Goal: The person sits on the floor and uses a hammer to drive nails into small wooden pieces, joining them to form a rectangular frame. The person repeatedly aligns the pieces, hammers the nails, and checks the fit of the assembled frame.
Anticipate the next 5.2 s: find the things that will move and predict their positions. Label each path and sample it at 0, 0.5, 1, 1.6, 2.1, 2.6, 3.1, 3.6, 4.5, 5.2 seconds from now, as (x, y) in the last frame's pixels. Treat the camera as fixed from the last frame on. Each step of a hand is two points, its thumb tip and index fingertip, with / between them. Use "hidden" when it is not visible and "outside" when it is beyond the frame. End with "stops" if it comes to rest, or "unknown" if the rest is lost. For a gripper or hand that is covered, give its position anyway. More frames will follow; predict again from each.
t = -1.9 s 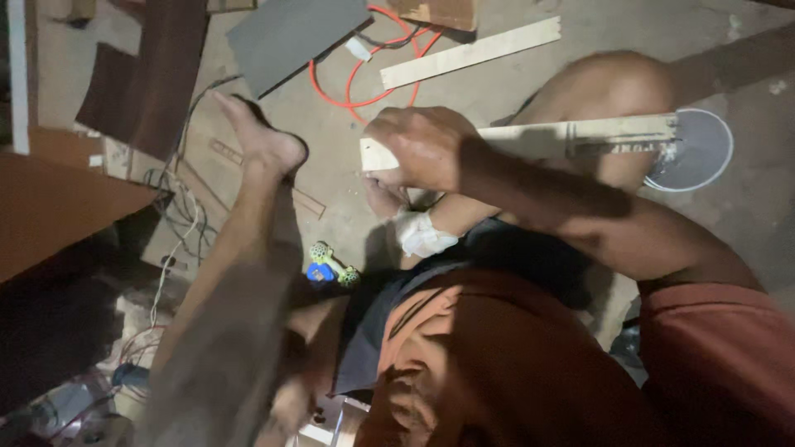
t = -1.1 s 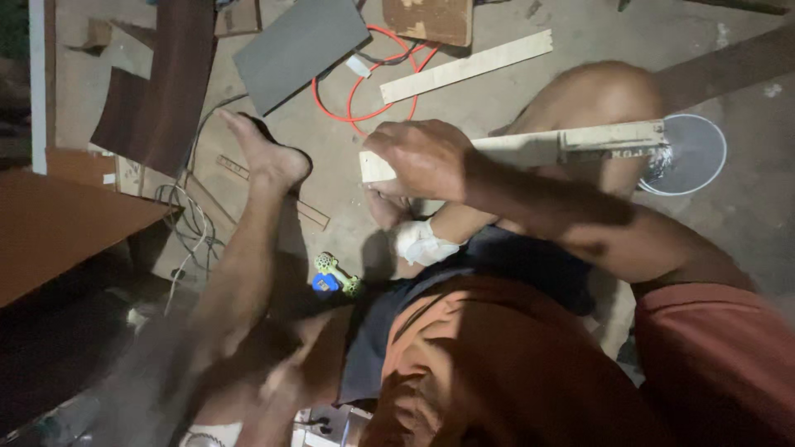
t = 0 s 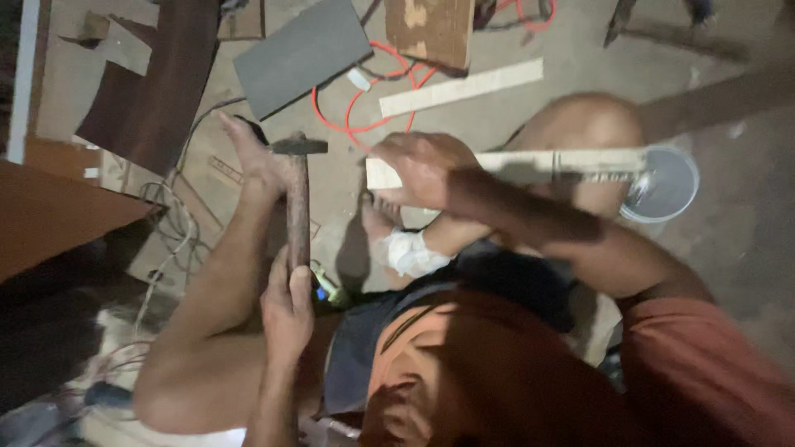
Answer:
wooden-handled hammer: (298, 217) (371, 263) (358, 243) stops
joined plywood frame piece with printed lettering: (507, 168) (446, 163) (552, 114) (510, 84) (502, 92) (464, 108) (464, 107) (493, 98) (402, 141) (377, 152)
brown laminated wood strip: (263, 194) (263, 194) (263, 194) (309, 215) (349, 197) (333, 184) (324, 187) (341, 183) (340, 185) (353, 175)
left hand: (302, 274)/(294, 252) (358, 255)/(351, 252) (316, 223)/(286, 217) (354, 227)/(348, 219) (354, 200)/(345, 184) (355, 185)/(322, 144) (352, 192)/(307, 148) (369, 195)/(337, 150) (355, 197)/(334, 151) (373, 187)/(349, 148)
right hand: (384, 193)/(378, 154) (478, 187)/(465, 153) (543, 90)/(526, 76) (556, 50)/(551, 30) (557, 60)/(550, 37) (515, 84)/(512, 65) (506, 84)/(506, 58) (533, 70)/(528, 65) (369, 187)/(337, 146) (358, 191)/(329, 155)

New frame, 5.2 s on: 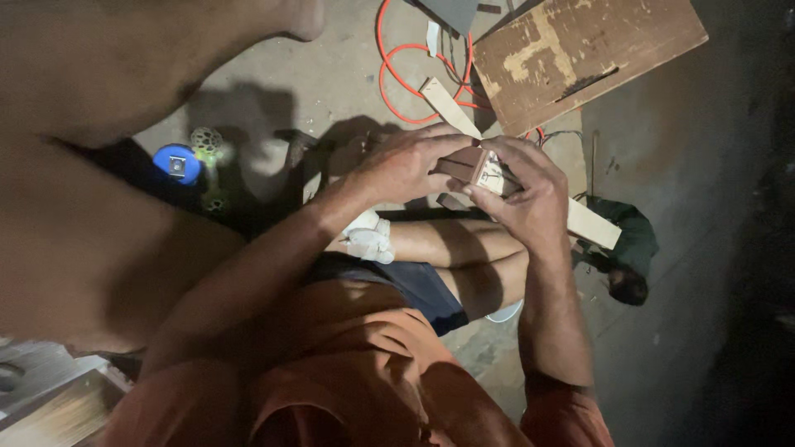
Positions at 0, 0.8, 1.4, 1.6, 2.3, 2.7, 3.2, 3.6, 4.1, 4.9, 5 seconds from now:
wooden-handled hammer: (289, 168) (289, 168) (289, 168) (289, 168) (289, 168) (289, 168) (289, 168) (286, 177) (281, 188) (349, 196) (361, 202)
joined plywood frame piece with printed lettering: (547, 201) (539, 201) (532, 200) (531, 201) (535, 204) (541, 204) (549, 208) (552, 211) (560, 216) (558, 224) (554, 223)
left hand: (461, 190)/(472, 140) (464, 191)/(470, 136) (459, 188)/(469, 134) (459, 187)/(469, 134) (441, 187)/(461, 139) (460, 168)/(474, 143) (465, 158)/(470, 155) (454, 158)/(459, 149) (305, 195)/(283, 162) (328, 295)/(322, 223) (340, 289)/(333, 220)
right hand: (468, 190)/(489, 144) (461, 184)/(484, 139) (459, 184)/(479, 143) (460, 182)/(480, 140) (459, 183)/(482, 142) (460, 183)/(479, 142) (457, 184)/(475, 147) (454, 186)/(473, 148) (453, 183)/(480, 145) (453, 191)/(480, 151) (450, 191)/(474, 151)

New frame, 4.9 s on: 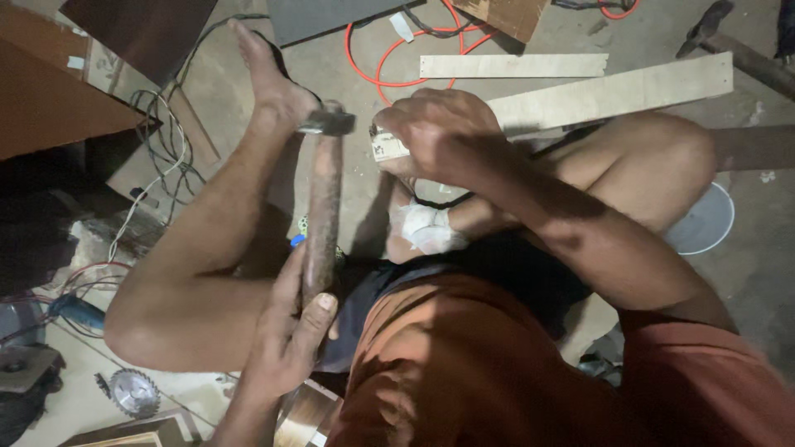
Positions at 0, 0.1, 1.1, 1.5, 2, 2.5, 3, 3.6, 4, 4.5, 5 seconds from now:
wooden-handled hammer: (323, 223) (336, 222) (334, 224) (311, 216) (314, 216) (269, 225) (295, 221) (326, 216) (330, 216) (331, 213) (329, 206)
left hand: (320, 306)/(302, 256) (325, 299)/(311, 249) (318, 283)/(297, 230) (303, 292)/(293, 238) (293, 298)/(283, 246) (271, 303)/(249, 258) (311, 168)/(298, 125) (314, 277)/(297, 233) (318, 290)/(307, 246) (324, 284)/(309, 240) (325, 278)/(313, 236)

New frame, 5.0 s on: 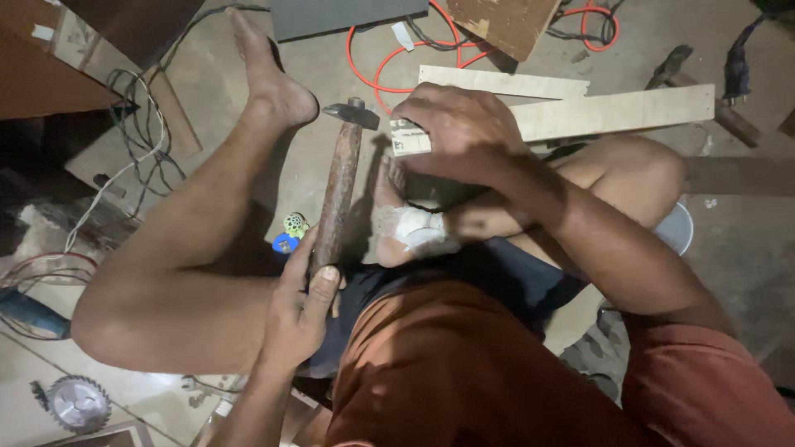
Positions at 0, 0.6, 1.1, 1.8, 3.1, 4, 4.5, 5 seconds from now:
wooden-handled hammer: (338, 199) (341, 218) (155, 200) (302, 221) (337, 214) (352, 226) stops
joined plywood frame piece with printed lettering: (553, 120) (561, 121) (559, 119) (561, 118) (539, 118) (522, 113) (516, 120) (478, 139)
brown laminated wood strip: hidden hidden hidden hidden (379, 158) (374, 139) (371, 137) (379, 108)
left hand: (331, 272)/(319, 229) (311, 312)/(299, 261) (311, 314)/(297, 255) (295, 304)/(278, 258) (366, 208)/(353, 173) (343, 136)/(310, 95) (326, 107)/(286, 71) (377, 97)/(365, 46)
right hand: (408, 168)/(403, 110) (403, 165)/(400, 114) (401, 166)/(398, 115) (398, 165)/(398, 111) (417, 150)/(383, 104) (632, 47)/(666, 5) (610, 70)/(616, 41) (521, 128)/(519, 129)

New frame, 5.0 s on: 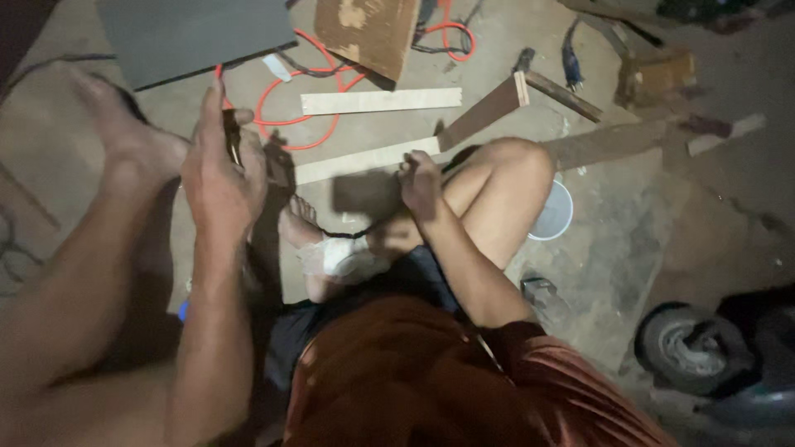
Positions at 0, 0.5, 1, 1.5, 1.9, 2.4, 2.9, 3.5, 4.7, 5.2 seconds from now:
brown laminated wood strip: (255, 149) (275, 162) (279, 164) (279, 164) (279, 164) (279, 164) (259, 159) (263, 149) (303, 128) (309, 126)
plain pale plywood strip: (381, 101) (381, 101) (383, 105) (364, 101) (331, 111) (387, 132) (389, 118) (353, 132) (329, 131) (333, 130)
left hand: (249, 139)/(219, 89) (289, 182)/(222, 120) (253, 238)/(212, 204) (237, 213)/(210, 185) (172, 201)/(138, 162) (252, 182)/(223, 139) (261, 170)/(231, 118) (266, 163)/(230, 110) (291, 160)/(266, 107) (295, 160)/(275, 108)
right hand: (410, 139)/(409, 140) (362, 161)/(360, 144) (376, 104)/(360, 83) (366, 114)/(350, 74) (347, 126)/(314, 77) (385, 158)/(356, 109) (384, 147)/(354, 94) (284, 169)/(250, 102) (273, 156)/(257, 113) (280, 159)/(261, 113)

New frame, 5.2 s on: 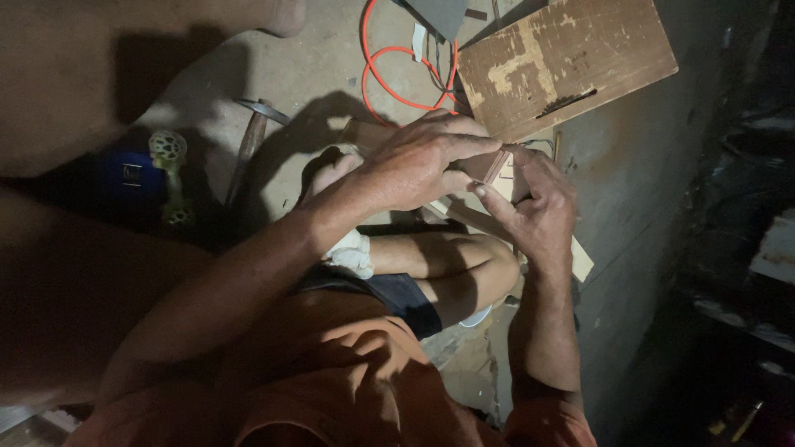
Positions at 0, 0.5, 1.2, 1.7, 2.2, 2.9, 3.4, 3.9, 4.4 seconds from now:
wooden-handled hammer: (247, 149) (247, 149) (247, 149) (247, 149) (248, 170) (333, 168) (383, 214) (406, 232) (433, 253)
brown laminated wood strip: (475, 164) (473, 163) (470, 161) (458, 158) (440, 167) hidden hidden hidden hidden
plain pale plywood strip: (542, 217) (540, 215) (545, 221) (550, 232) (561, 241) (555, 240) (545, 240) stops
left hand: (466, 190)/(495, 145) (464, 187)/(494, 144) (475, 173)/(491, 143) (470, 173)/(479, 149) (265, 170)/(241, 139) (332, 222)/(327, 187) (354, 318)/(338, 241) (503, 167)/(498, 97) (473, 241)/(469, 174)
right hand: (473, 187)/(500, 148) (472, 186)/(499, 146) (472, 189)/(497, 150) (468, 195)/(498, 153) (471, 200)/(499, 161) (472, 200)/(501, 167) (462, 203)/(489, 167) (464, 208)/(488, 175) (463, 205)/(484, 175)

